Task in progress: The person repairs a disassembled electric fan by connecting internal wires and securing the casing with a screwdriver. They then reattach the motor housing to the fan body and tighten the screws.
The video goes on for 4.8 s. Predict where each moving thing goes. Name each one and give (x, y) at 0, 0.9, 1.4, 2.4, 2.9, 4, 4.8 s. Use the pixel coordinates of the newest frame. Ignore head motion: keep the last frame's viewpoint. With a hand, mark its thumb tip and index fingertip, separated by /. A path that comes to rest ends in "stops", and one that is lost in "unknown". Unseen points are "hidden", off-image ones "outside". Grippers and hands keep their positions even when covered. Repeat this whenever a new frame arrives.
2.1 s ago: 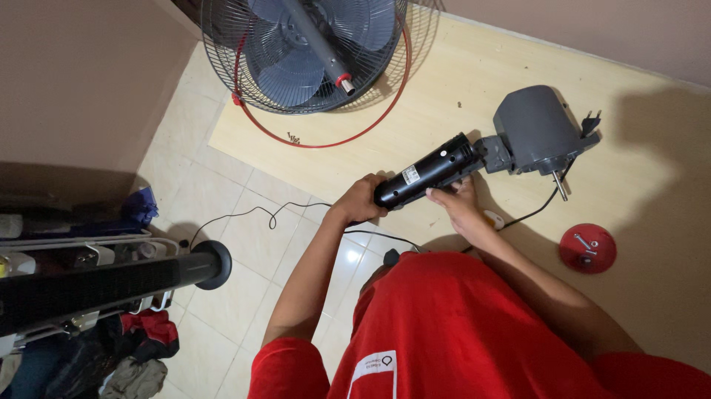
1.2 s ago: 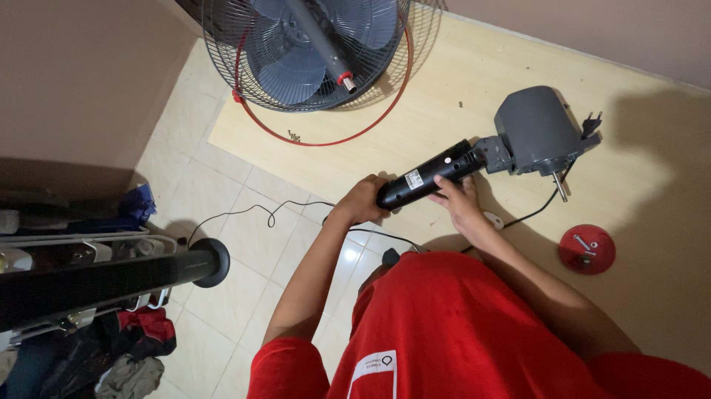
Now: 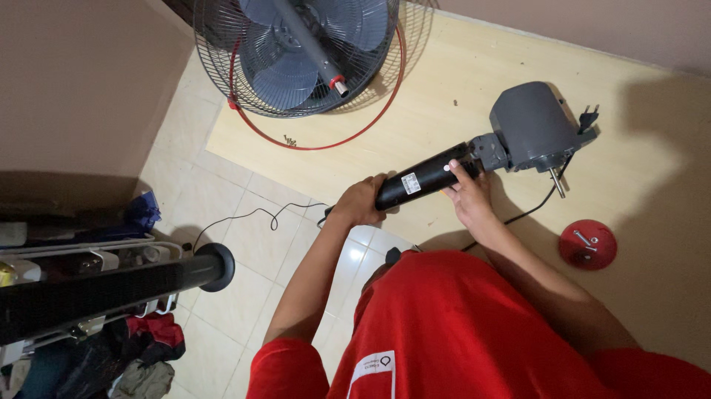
left hand: (383, 217)/(386, 177) (366, 220)/(344, 167) (349, 230)/(342, 200) (353, 226)/(344, 202) (359, 229)/(346, 202) (432, 200)/(431, 163) (430, 199)/(430, 162)
right hand: (453, 165)/(460, 157) (456, 166)/(461, 160) (463, 159)/(462, 159) (473, 175)/(468, 162) (470, 171)/(463, 159) (466, 175)/(461, 157) (470, 170)/(459, 159)

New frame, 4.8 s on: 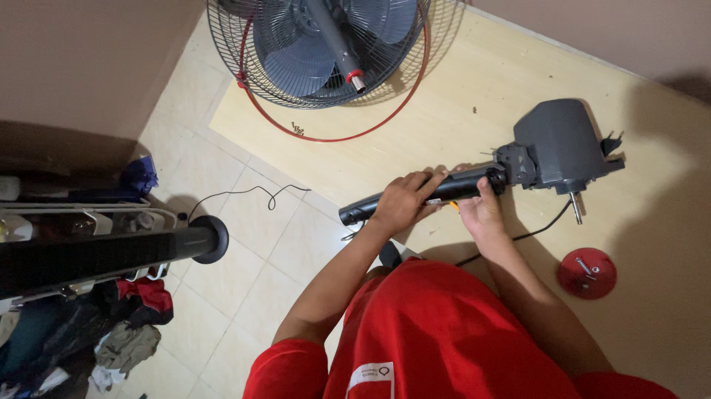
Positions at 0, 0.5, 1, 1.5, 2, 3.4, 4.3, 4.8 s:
left hand: (439, 209)/(444, 172) (426, 199)/(441, 169) (421, 197)/(441, 169) (421, 196)/(439, 169) (459, 197)/(467, 167) (420, 198)/(410, 167) (439, 196)/(436, 169) (438, 195)/(433, 168)
right hand: (484, 183)/(472, 169) (480, 205)/(500, 177) (475, 202)/(479, 173) (471, 203)/(477, 174) (476, 199)/(480, 170) (455, 199)/(451, 172) (462, 199)/(472, 166) (465, 197)/(471, 168)

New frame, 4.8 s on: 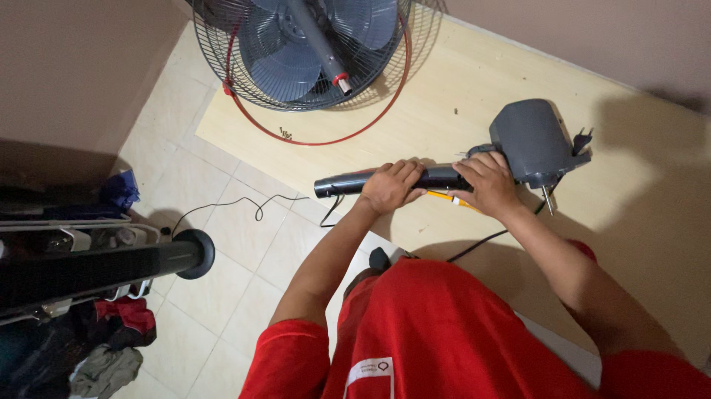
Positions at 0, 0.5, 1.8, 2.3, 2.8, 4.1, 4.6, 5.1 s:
grey fan motor housing with black neck column: (451, 177) (452, 176) (453, 170) (454, 167) (453, 166) (450, 168) (451, 166) (440, 164)
left hand: (425, 193)/(420, 167) (425, 191)/(420, 165) (398, 188)/(374, 161) (405, 186)/(385, 156) (427, 184)/(403, 153) (427, 170)/(410, 178) (426, 168)/(413, 177) (410, 187)/(407, 191)
right hand: (452, 194)/(456, 165) (459, 193)/(460, 166) (461, 184)/(463, 157) (461, 180)/(460, 154) (461, 177)/(461, 153) (435, 182)/(432, 185) (446, 160)/(454, 161) (447, 160)/(436, 151)

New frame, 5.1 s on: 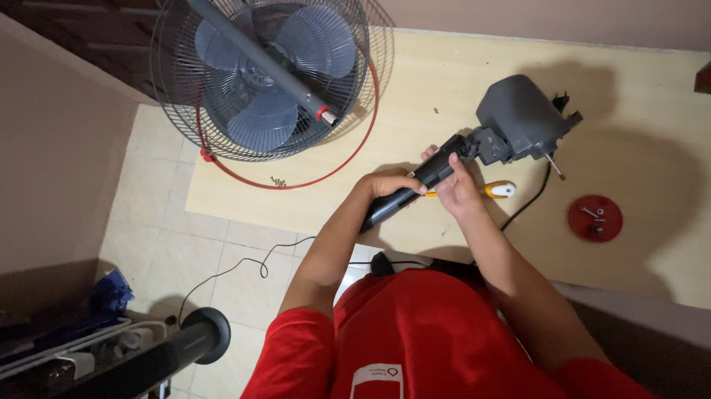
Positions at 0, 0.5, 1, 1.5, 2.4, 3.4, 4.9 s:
grey fan motor housing with black neck column: (447, 162) (454, 162) (458, 161) (458, 160) (454, 171) (460, 165) (456, 174)
left hand: (424, 191)/(419, 196) (431, 200)/(427, 204) (433, 202)/(428, 207) (428, 199)/(424, 203) (415, 203)/(405, 179) (430, 209)/(414, 190) (421, 208)/(411, 205)
right hand: (453, 156)/(438, 150) (449, 159)/(441, 158) (481, 156)/(456, 149) (490, 153)/(457, 155) (477, 174)/(471, 175) (480, 177)/(471, 174) (474, 191)/(472, 151)

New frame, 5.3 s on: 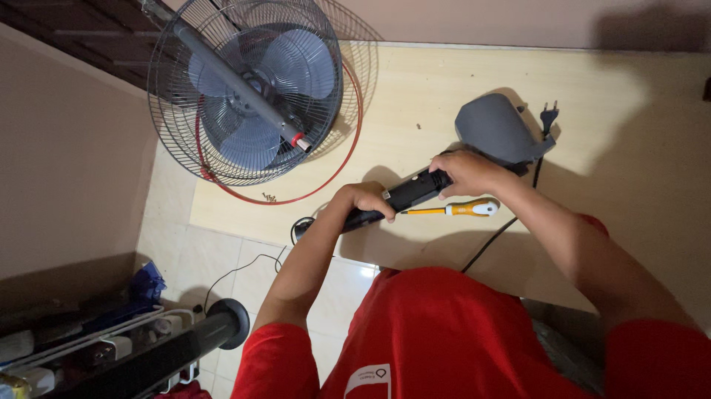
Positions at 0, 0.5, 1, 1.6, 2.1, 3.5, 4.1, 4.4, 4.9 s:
left hand: (391, 221)/(384, 214) (389, 223)/(383, 217) (399, 221)/(395, 220) (401, 222)/(396, 223) (403, 222)/(398, 225) (413, 217)/(387, 184) (438, 181)/(430, 159) (434, 173)/(431, 158) (441, 182)/(435, 157)
right hand: (443, 198)/(434, 172) (440, 199)/(430, 172) (411, 204)/(430, 176) (416, 183)/(428, 179) (419, 168)/(429, 176) (438, 184)/(432, 182) (437, 190)/(433, 184) (433, 198)/(432, 186) (435, 195)/(438, 182)

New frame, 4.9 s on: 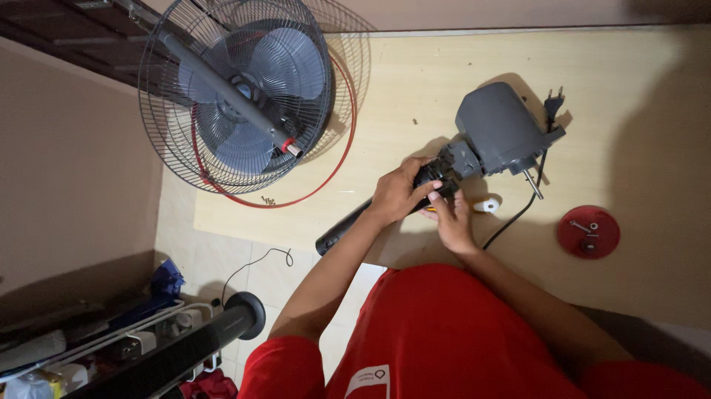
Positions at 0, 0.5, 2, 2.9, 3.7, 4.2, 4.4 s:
grey fan motor housing with black neck column: (433, 177) (433, 180) (420, 200) (427, 196) stops
left hand: (437, 184)/(431, 158) (441, 183)/(439, 159) (302, 260)/(287, 242) (312, 287)/(280, 260) (324, 278)/(294, 250) (314, 265)/(297, 239) (313, 262)/(299, 238)
right hand: (434, 195)/(437, 181) (433, 196)/(449, 179) (456, 189)/(459, 183) (491, 158)/(477, 160) (470, 167)/(463, 171) (466, 173)/(467, 174) (465, 173)/(470, 178)

